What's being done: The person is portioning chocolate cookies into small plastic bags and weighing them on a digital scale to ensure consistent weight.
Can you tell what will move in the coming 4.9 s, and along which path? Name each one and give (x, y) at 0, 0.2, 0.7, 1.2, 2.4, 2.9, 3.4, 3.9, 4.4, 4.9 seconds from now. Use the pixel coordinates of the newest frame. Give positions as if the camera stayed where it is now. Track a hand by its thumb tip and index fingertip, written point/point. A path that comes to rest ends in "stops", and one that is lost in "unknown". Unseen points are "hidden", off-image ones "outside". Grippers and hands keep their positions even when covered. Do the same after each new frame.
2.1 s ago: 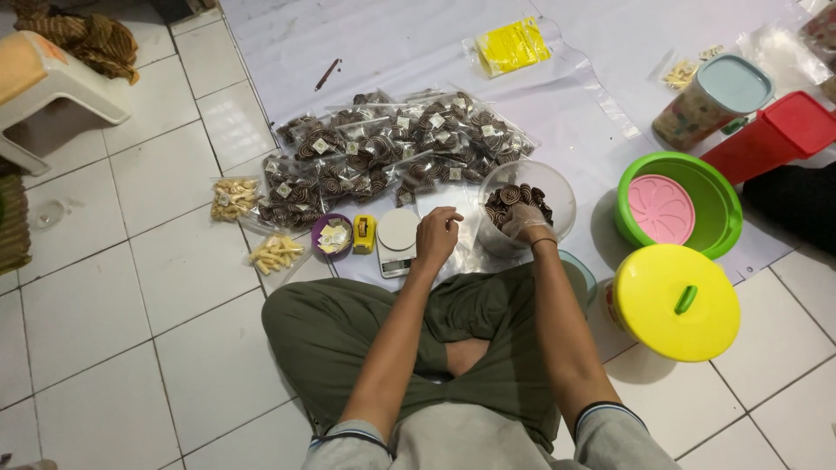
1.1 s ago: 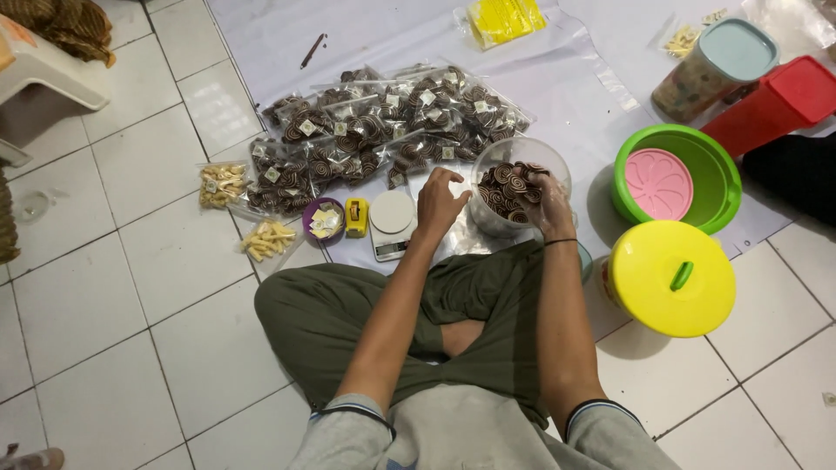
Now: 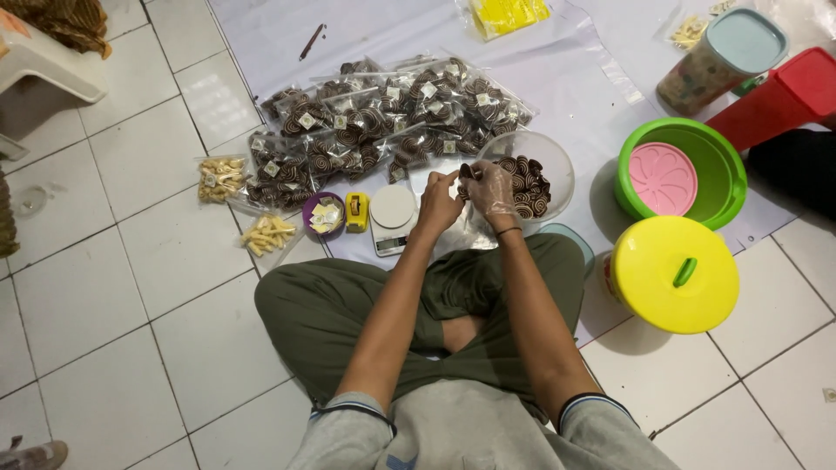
right hand: (460, 181)/(465, 171) (456, 187)/(460, 180) (466, 187)/(468, 188) (461, 195)/(461, 192) (500, 185)/(505, 172) (502, 202)/(502, 199) (509, 204)/(506, 202) (508, 201)/(497, 194) (458, 186)/(467, 165) (467, 192)/(467, 179)

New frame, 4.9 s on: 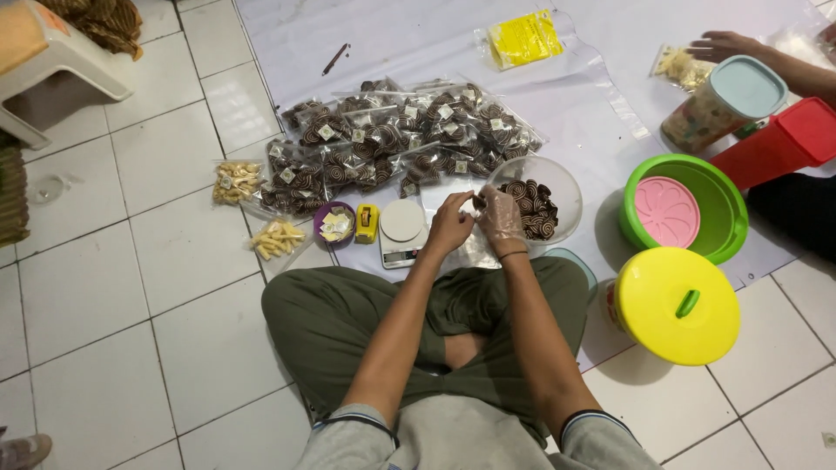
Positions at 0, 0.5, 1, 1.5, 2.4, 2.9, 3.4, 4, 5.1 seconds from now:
handful of chocolate swirl cookies: hidden hidden hidden hidden hidden (519, 200) (473, 197) hidden hidden
right hand: (477, 206)/(478, 193) (476, 207)/(471, 196) (495, 221)/(495, 197) (489, 220)/(495, 212) (501, 215)/(495, 209) (508, 194)/(513, 188) (471, 197)/(468, 189) (477, 198)/(471, 189) (493, 223)/(490, 209)

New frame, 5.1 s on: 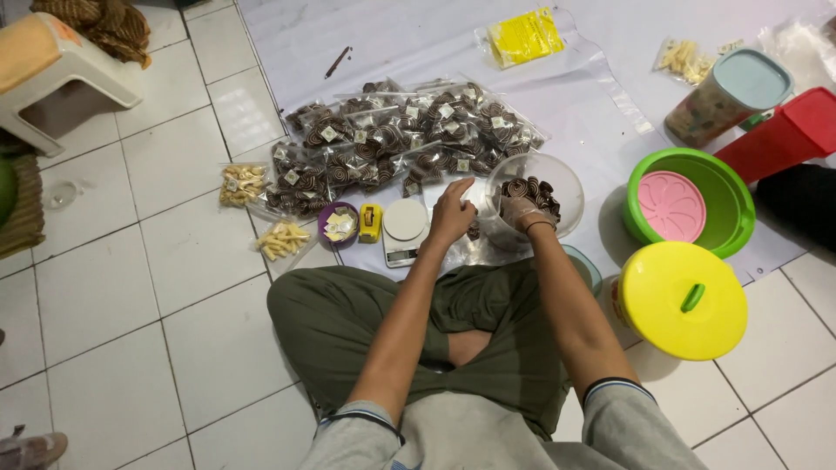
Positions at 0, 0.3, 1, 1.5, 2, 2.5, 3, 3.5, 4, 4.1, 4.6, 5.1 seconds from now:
small clear plastic bag: (474, 221) (475, 221) (479, 216) (466, 213) (440, 188) (403, 203) (404, 212) stops
handful of chocolate swirl cookies: hidden (506, 201) (478, 186) hidden hidden hidden hidden hidden hidden hidden hidden hidden
left hand: (467, 204)/(474, 180) (466, 204)/(471, 179) (467, 202)/(471, 177) (458, 202)/(461, 174) (416, 177)/(409, 160) (360, 212)/(357, 198) (360, 210)/(359, 196) (361, 210)/(358, 196) (425, 208)/(429, 190) (458, 209)/(465, 192) (481, 216)/(488, 197) (403, 214)/(404, 199)
right hand: (501, 218)/(498, 203) (498, 216)/(494, 210) (471, 190)/(472, 177) (481, 193)/(469, 183) (459, 179)/(458, 182) (423, 191)/(422, 192) (438, 216)/(440, 203) (446, 203)/(456, 191) (472, 202)/(475, 193) (501, 200)/(502, 188) (530, 206)/(530, 205) (530, 215)/(527, 212)

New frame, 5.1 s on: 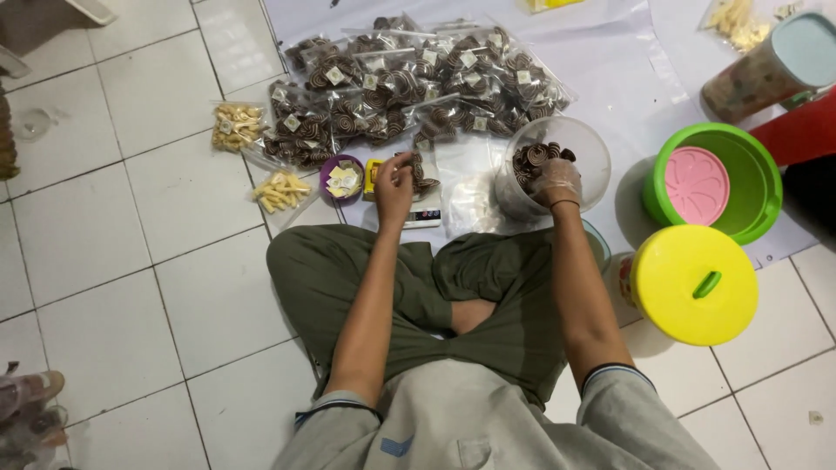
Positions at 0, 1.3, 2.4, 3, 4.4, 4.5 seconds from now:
small clear plastic bag: (419, 174) (410, 172) (410, 175) (440, 142) (416, 175) (416, 175)
left hand: (409, 171)/(412, 154) (399, 176)/(402, 158) (384, 169)/(383, 153) (386, 175)/(387, 157) (383, 180)/(367, 160) (381, 179)/(368, 158)
right hand: (544, 181)/(541, 177) (480, 158)/(483, 155) (476, 155)/(481, 156) (436, 136)/(438, 129) (446, 155)/(454, 153) (450, 154)/(458, 151)

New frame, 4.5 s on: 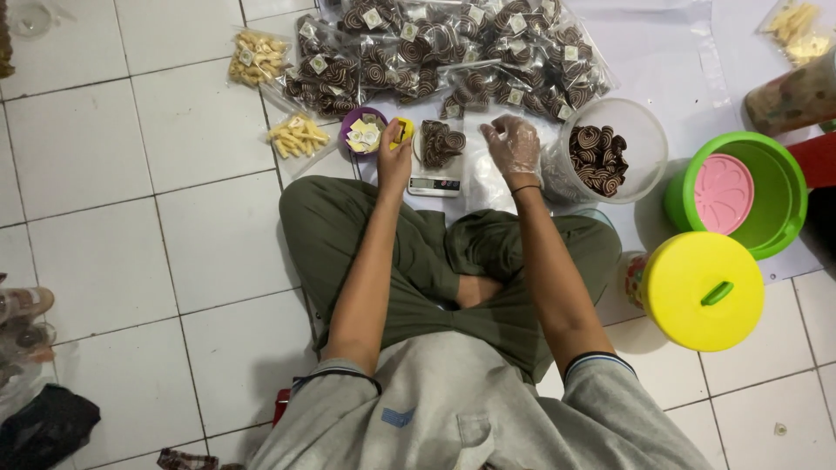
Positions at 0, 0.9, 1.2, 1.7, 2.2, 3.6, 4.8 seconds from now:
left hand: (406, 143)/(394, 117) (407, 148)/(394, 118) (423, 162)/(419, 133) (439, 172)/(431, 132) (438, 169)/(427, 129) (431, 168)/(422, 138) (430, 170)/(426, 144)
right hand: (484, 127)/(492, 125) (499, 131)/(510, 131) (478, 144)/(485, 146) (484, 149)/(472, 142) (451, 151)/(446, 131) (466, 165)/(459, 154) (443, 165)/(444, 161)

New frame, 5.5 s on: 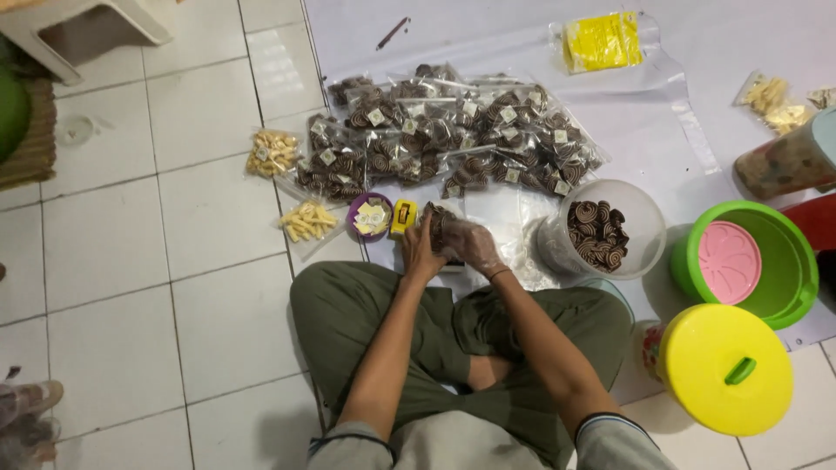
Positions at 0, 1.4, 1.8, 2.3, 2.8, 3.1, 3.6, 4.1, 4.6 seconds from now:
chocolate cookie piece: hidden (490, 238) (506, 222) (592, 220) hidden hidden hidden hidden hidden
left hand: (448, 252)/(428, 212) (423, 240)/(402, 212) (404, 221)/(391, 200) (466, 235)/(464, 218) (569, 238)/(550, 206) (555, 255)/(540, 225) (560, 258)/(542, 230) (570, 249)/(552, 224) (569, 230)/(551, 219)
right hand: (444, 235)/(445, 229) (488, 233)/(490, 236) (511, 218)/(512, 216) (584, 224)/(584, 219) (589, 254)/(592, 247) (580, 256)/(581, 246) (563, 250)/(570, 240) (585, 237)/(591, 231) (588, 219)/(599, 209)

